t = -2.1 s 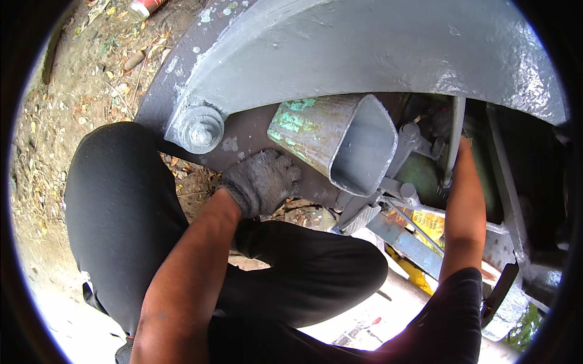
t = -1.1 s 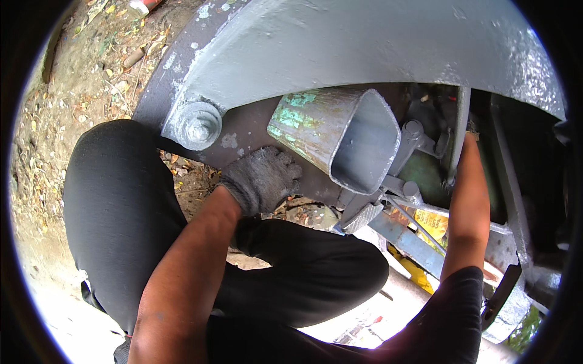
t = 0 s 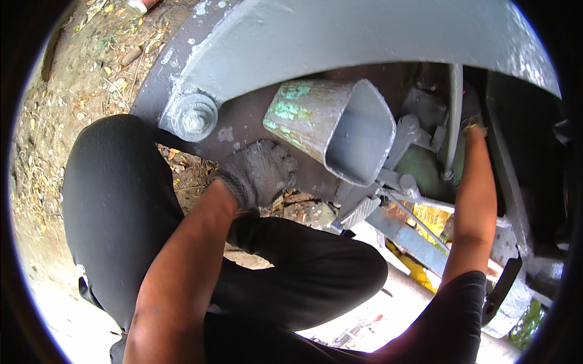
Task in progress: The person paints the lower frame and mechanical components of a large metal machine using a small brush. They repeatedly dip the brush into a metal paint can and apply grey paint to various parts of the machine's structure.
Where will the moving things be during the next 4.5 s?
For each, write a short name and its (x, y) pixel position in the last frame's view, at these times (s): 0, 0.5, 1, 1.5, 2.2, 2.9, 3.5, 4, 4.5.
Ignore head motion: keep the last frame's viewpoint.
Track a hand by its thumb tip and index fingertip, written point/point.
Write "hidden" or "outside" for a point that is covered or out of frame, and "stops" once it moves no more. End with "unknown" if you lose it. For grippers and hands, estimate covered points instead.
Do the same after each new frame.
small paintbrush with red-tipped handle: hidden (503, 156) (405, 192) (370, 148) (369, 178) (375, 189) (382, 190) (368, 173) (374, 166)
left hand: (281, 184)/(286, 177) (284, 184)/(288, 168) (281, 185)/(288, 167) (274, 226)/(274, 213) (261, 211)/(261, 196) (247, 197)/(257, 163) (235, 189)/(264, 142) (221, 188)/(258, 138) (225, 184)/(258, 140)
right hand: (452, 87)/(450, 76) (498, 179)/(505, 161) (420, 211)/(416, 193) (383, 150)/(378, 143) (387, 207)/(380, 194) (405, 203)/(381, 186) (386, 193)/(379, 182) (379, 180)/(363, 170) (387, 169)/(378, 162)

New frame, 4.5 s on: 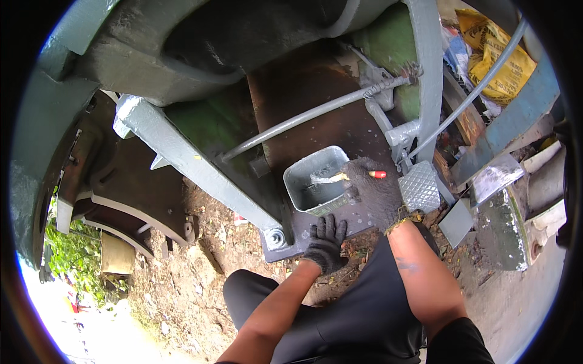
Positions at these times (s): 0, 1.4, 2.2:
small paintbrush with red-tipped handle: (341, 177) (349, 161) (300, 190)
rectangular metal paint can: (319, 181) (327, 186) (233, 263)
left hand: (346, 258)/(341, 222) (326, 200)/(302, 168) (243, 286)/(214, 241)
right hand: (348, 167)/(345, 171) (360, 146)/(351, 152) (321, 168)/(301, 182)

